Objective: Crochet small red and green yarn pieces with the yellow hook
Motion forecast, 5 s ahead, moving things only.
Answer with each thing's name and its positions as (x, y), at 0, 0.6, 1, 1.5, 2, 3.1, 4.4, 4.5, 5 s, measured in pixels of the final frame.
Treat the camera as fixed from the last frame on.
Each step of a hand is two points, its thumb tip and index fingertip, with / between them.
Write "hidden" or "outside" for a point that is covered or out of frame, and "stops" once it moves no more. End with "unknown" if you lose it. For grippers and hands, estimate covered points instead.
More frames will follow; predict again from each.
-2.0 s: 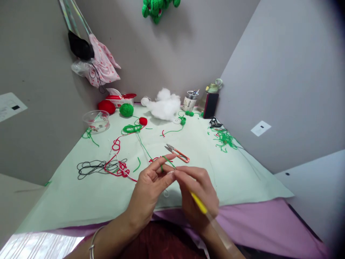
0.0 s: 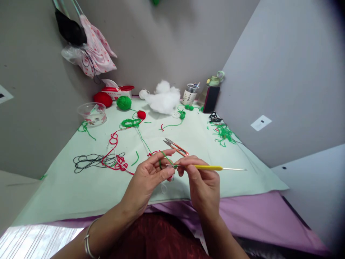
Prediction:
yellow-handled crochet hook: (209, 168) (205, 171) (210, 163) (216, 166) (214, 163) (199, 163) (209, 162) (211, 160) (220, 173)
small red, white and green crochet piece: (171, 175) (174, 173) (172, 171) (171, 175) (170, 176) (180, 169) (170, 169) stops
left hand: (177, 166)/(176, 151) (180, 167)/(178, 152) (176, 169)/(176, 153) (174, 167)/(176, 156) (171, 165)/(175, 157) (166, 158)/(163, 149) (172, 164)/(169, 148) (172, 164)/(169, 149) (173, 167)/(173, 153)
right hand: (186, 164)/(179, 164) (186, 164)/(178, 164) (192, 161)/(185, 162) (198, 165)/(187, 168) (198, 162)/(189, 168) (185, 159)/(180, 158) (193, 158)/(185, 160) (195, 159)/(186, 162) (197, 169)/(187, 169)

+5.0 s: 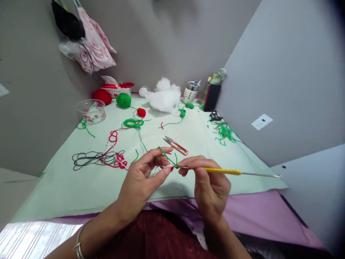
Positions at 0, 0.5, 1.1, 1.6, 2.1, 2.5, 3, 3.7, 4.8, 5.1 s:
yellow-handled crochet hook: (221, 171) (216, 196) (214, 185) (202, 194) (203, 188) (202, 168) (200, 163) (201, 166) (204, 188) (196, 202)
small red, white and green crochet piece: (170, 168) (166, 169) (167, 167) (167, 166) (175, 173) (177, 170) (187, 181) (178, 183) (175, 171) (174, 177)
left hand: (173, 165)/(173, 151) (168, 167)/(169, 150) (171, 165)/(166, 148) (169, 163)/(165, 147) (170, 164)/(171, 148) (172, 166)/(174, 145) (170, 166)/(176, 151) (174, 160)/(186, 155) (174, 167)/(174, 153) (178, 171)/(176, 151)
right hand: (197, 167)/(187, 167) (186, 177)/(176, 175) (187, 173)/(178, 173) (177, 174)/(171, 172) (179, 170)/(175, 167) (184, 165)/(180, 165) (190, 167)/(185, 175) (184, 172)/(177, 176) (180, 168)/(174, 164) (180, 174)/(174, 170)

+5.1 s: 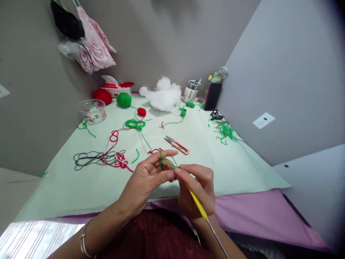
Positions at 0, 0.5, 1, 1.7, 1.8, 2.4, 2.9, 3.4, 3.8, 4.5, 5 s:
yellow-handled crochet hook: (197, 202) (212, 188) (215, 171) (220, 176) (220, 177) (215, 168) (207, 175) (213, 170) (208, 163) (217, 181) (216, 186)
small red, white and green crochet piece: (175, 177) (173, 176) (169, 176) (171, 173) (172, 172) (168, 176) (171, 168) (167, 172) (172, 171) (168, 170) (167, 168)
left hand: (179, 170)/(177, 150) (177, 171)/(174, 148) (170, 176)/(172, 150) (173, 172)/(172, 144) (176, 173)/(172, 143) (172, 177)/(175, 151) (175, 168)/(172, 144) (173, 166)/(173, 153) (175, 171)/(174, 153) (172, 169)/(173, 154) (173, 165)/(174, 152)
right hand: (181, 174)/(175, 169) (185, 175)/(179, 170) (195, 168)/(189, 170) (196, 170)/(191, 169) (195, 170)/(191, 169) (196, 168)/(189, 171) (184, 168)/(177, 167) (191, 166)/(184, 166) (191, 161)/(184, 162) (188, 174)/(180, 173) (188, 173)/(178, 170)

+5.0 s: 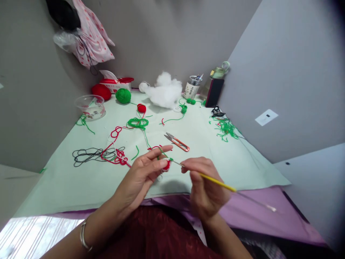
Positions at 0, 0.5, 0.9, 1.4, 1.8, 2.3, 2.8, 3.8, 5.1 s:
yellow-handled crochet hook: (218, 183) (189, 192) (206, 161) (216, 156) (196, 202) (209, 168) (206, 162) (209, 203) (210, 160)
small red, white and green crochet piece: (167, 165) (169, 171) (173, 168) (173, 169) (168, 164) (173, 166) (175, 167) (166, 164) (175, 168)
loosely coiled green yarn: (138, 123) (137, 123) (139, 125) (138, 124) (138, 122) (140, 126) (141, 126) (143, 128) (147, 132)
right hand: (188, 170)/(179, 166) (177, 167)/(171, 162) (185, 158)/(179, 158) (197, 157)/(188, 161) (178, 173)/(167, 169) (186, 161)/(176, 160) (187, 158)/(179, 159) (183, 178)/(173, 172) (191, 159)/(182, 159)

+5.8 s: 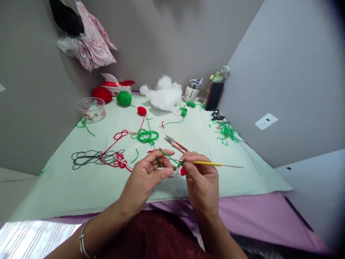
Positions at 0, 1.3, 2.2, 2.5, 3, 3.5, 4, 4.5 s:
yellow-handled crochet hook: (207, 163) (206, 166) (218, 172) (221, 185) (213, 193) (204, 170) (210, 166) (209, 157)
small red, white and green crochet piece: (182, 170) (171, 169) (167, 170) (167, 170) (166, 168) (170, 172) (168, 170) (173, 171)
left hand: (175, 167)/(173, 154) (173, 167)/(168, 142) (173, 168)/(170, 147) (172, 168)/(169, 148) (173, 168)/(166, 147) (175, 167)/(172, 148) (172, 163)/(172, 151) (175, 168)/(175, 156)
right hand: (182, 161)/(186, 161) (183, 162)/(178, 162) (193, 170)/(183, 170) (189, 176)/(180, 176) (182, 176)/(171, 173) (184, 165)/(175, 166) (190, 162)/(181, 162) (196, 157)/(186, 162)

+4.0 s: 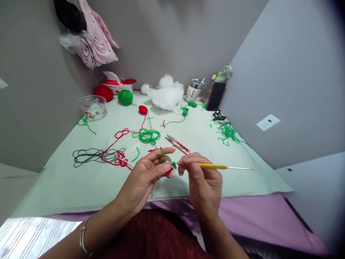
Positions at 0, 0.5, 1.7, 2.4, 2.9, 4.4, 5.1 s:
yellow-handled crochet hook: (212, 166) (212, 157) (196, 191) (211, 158) (186, 200) (207, 159) (215, 161)
right hand: (193, 161)/(184, 161) (198, 157)/(188, 162) (180, 168)/(172, 165) (194, 158)/(184, 162) (175, 172)/(167, 167) (192, 157)/(184, 162) (197, 160)/(186, 163)

